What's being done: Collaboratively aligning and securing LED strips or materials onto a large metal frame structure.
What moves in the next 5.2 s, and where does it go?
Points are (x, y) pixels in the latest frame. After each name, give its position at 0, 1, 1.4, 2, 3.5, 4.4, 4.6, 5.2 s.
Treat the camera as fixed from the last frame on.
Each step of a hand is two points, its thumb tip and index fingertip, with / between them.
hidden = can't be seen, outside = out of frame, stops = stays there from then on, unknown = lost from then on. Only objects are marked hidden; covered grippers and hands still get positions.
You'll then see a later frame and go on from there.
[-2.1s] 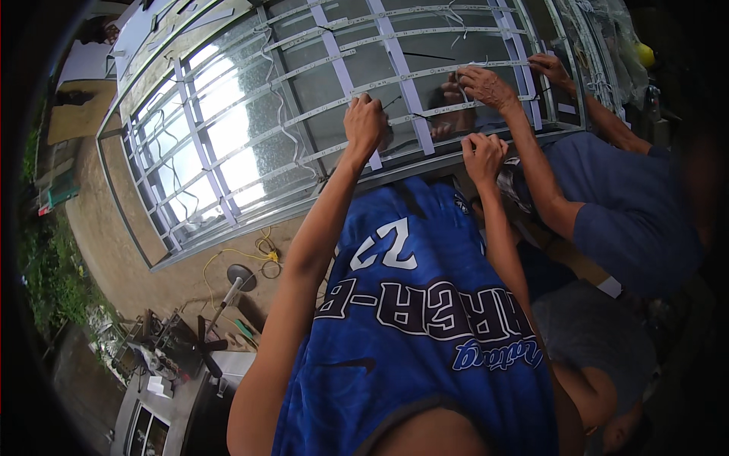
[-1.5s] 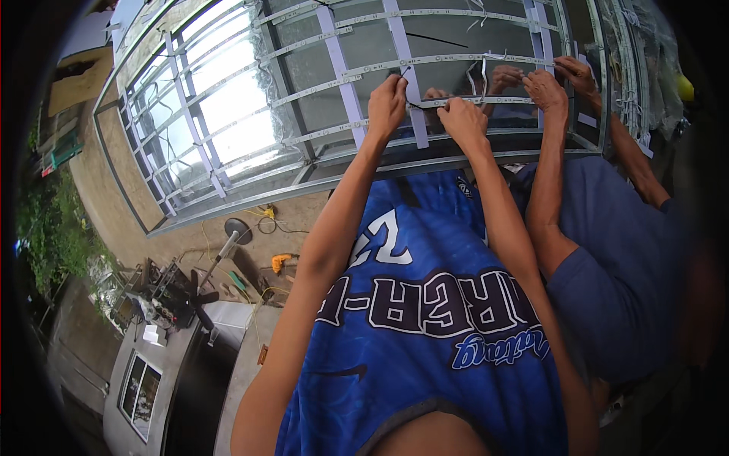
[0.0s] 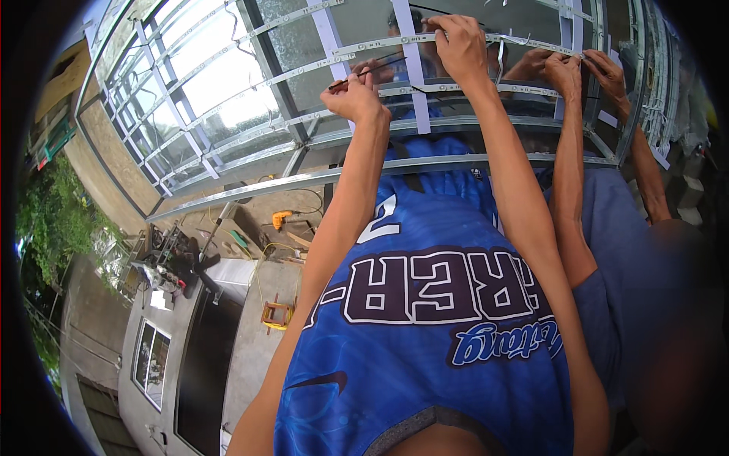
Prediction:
black zip tie: (370, 68) (403, 51) (410, 47) (414, 42) (417, 38) stops
left hand: (357, 74)/(344, 79) (403, 56)/(395, 58) (417, 53)/(407, 51) (412, 46)/(408, 45) (418, 41)/(412, 40) (417, 40)/(410, 41) (416, 40)/(410, 42) (421, 44)/(416, 46)
right hand: (438, 30)/(432, 20) (425, 31)/(425, 25) (420, 39)/(419, 30) (421, 42)/(420, 37) (423, 38)/(418, 33) (424, 37)/(416, 28) (426, 38)/(420, 30) (426, 41)/(424, 29)

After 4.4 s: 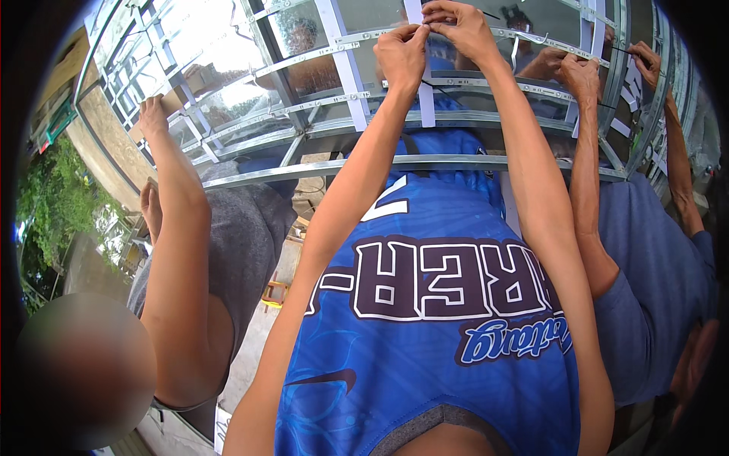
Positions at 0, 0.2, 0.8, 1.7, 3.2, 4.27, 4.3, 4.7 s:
left hand: (427, 27)/(420, 28) (427, 27)/(421, 28) (432, 31)/(426, 33) (432, 28)/(428, 32) (420, 44)/(419, 36) (425, 35)/(417, 27) (425, 35)/(417, 27) (436, 33)/(438, 23)
right hand: (436, 24)/(427, 14) (437, 26)/(432, 17) (437, 29)/(436, 16) (441, 26)/(444, 20) (447, 33)/(451, 30) (452, 37)/(459, 35) stops

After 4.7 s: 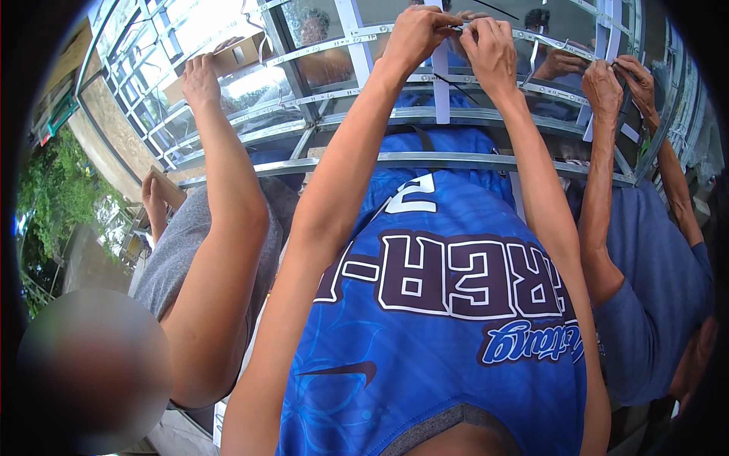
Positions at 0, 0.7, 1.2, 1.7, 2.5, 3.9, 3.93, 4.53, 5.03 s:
black zip tie: (454, 28) (451, 25) (448, 22) (440, 25) (438, 26) (430, 26) stops
left hand: (452, 29)/(455, 20) (447, 21)/(448, 20) (442, 22)/(443, 20) (425, 17)/(414, 9) (420, 25)/(418, 19) stops
right hand: (466, 30)/(474, 29) (464, 28)/(472, 29) (453, 28)/(462, 29) (456, 26)/(460, 23) (458, 25)/(459, 22) (453, 31)/(453, 29) stops

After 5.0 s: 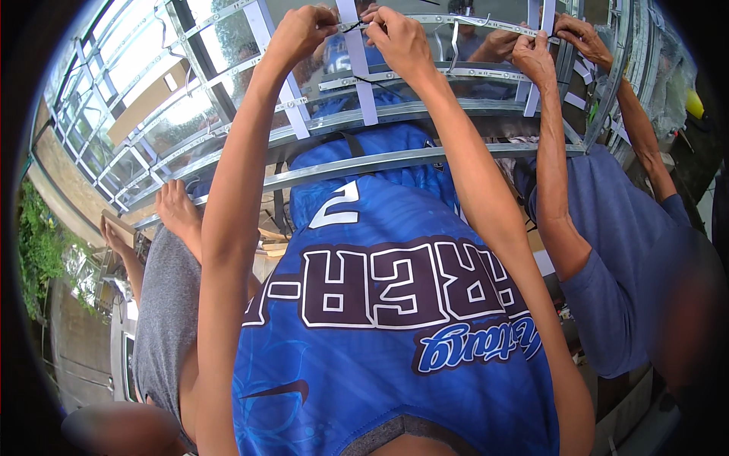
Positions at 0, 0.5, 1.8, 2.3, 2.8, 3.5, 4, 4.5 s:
black zip tie: (351, 26) (366, 18) stops
left hand: (335, 26)/(334, 20) (361, 25)/(365, 17) (363, 15)/(367, 11) (369, 23)/(373, 19) (372, 20)/(375, 16) (362, 20)/(372, 13) (369, 19)/(373, 14) (367, 18)/(380, 8)
right hand: (372, 24)/(375, 24) (370, 24)/(372, 24) (550, 41)/(556, 41) (542, 32)/(550, 38) (549, 38)/(552, 37) (398, 9)/outside (367, 20)/(377, 7) (375, 15)/(376, 12)

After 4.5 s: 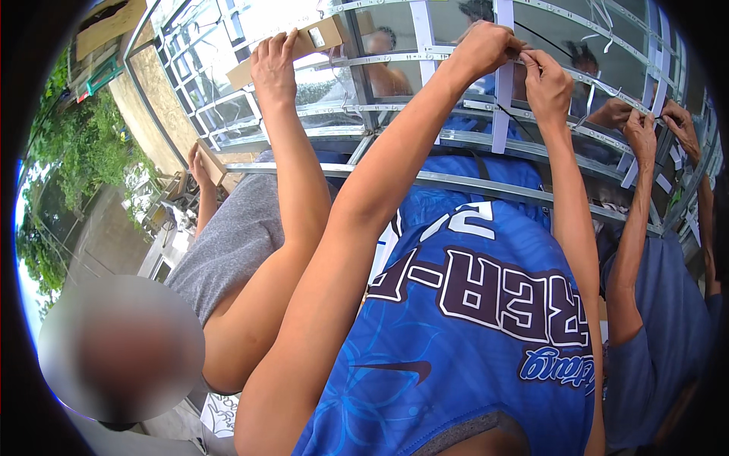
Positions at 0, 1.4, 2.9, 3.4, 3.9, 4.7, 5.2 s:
long flat cardboard box: (285, 50) (285, 50) (285, 50) (425, 36) (425, 35) (419, 40) (419, 40)
left hand: (514, 53)/(526, 47) (469, 58)/(463, 47) (476, 18)/(473, 1) (431, 21)/outside (431, 17)/outside (488, 125)/(484, 102) (470, 144)/(462, 122)
right hand: (526, 55)/(526, 51) (554, 128)/(562, 113) (558, 128)/(559, 128) (554, 129)/(556, 128) (553, 131)/(554, 131) (554, 121)/(556, 119) (537, 155)/(554, 143)

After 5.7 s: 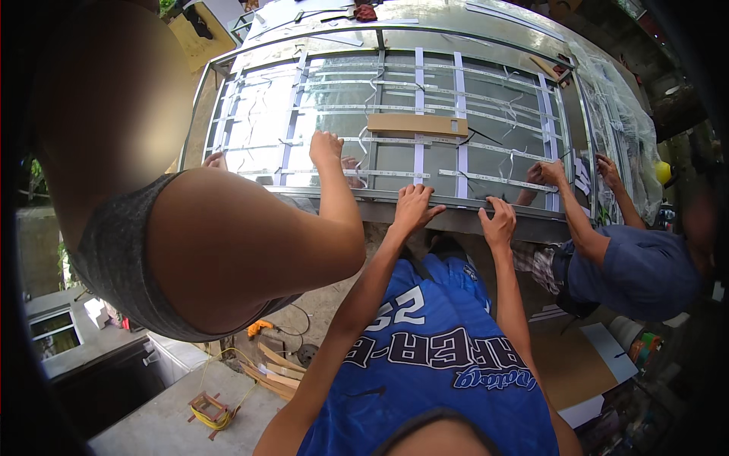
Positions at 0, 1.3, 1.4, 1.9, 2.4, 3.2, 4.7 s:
long flat cardboard box: (418, 124) (420, 128) (419, 128) (419, 126) (418, 125) (419, 125) (420, 158)
left hand: (442, 210)/(431, 189) (367, 145)/(360, 144) (366, 144)/(361, 141) (370, 139)/(368, 144) (369, 136)/(369, 140) (429, 136)/(437, 131) (429, 173)/(434, 170)
right hand: (483, 210)/(491, 197) (462, 152)/(462, 153) (463, 154)/(463, 157) (464, 154)/(461, 153) (463, 153)/(461, 154) (461, 153)/(460, 155) (463, 186)/(470, 181)

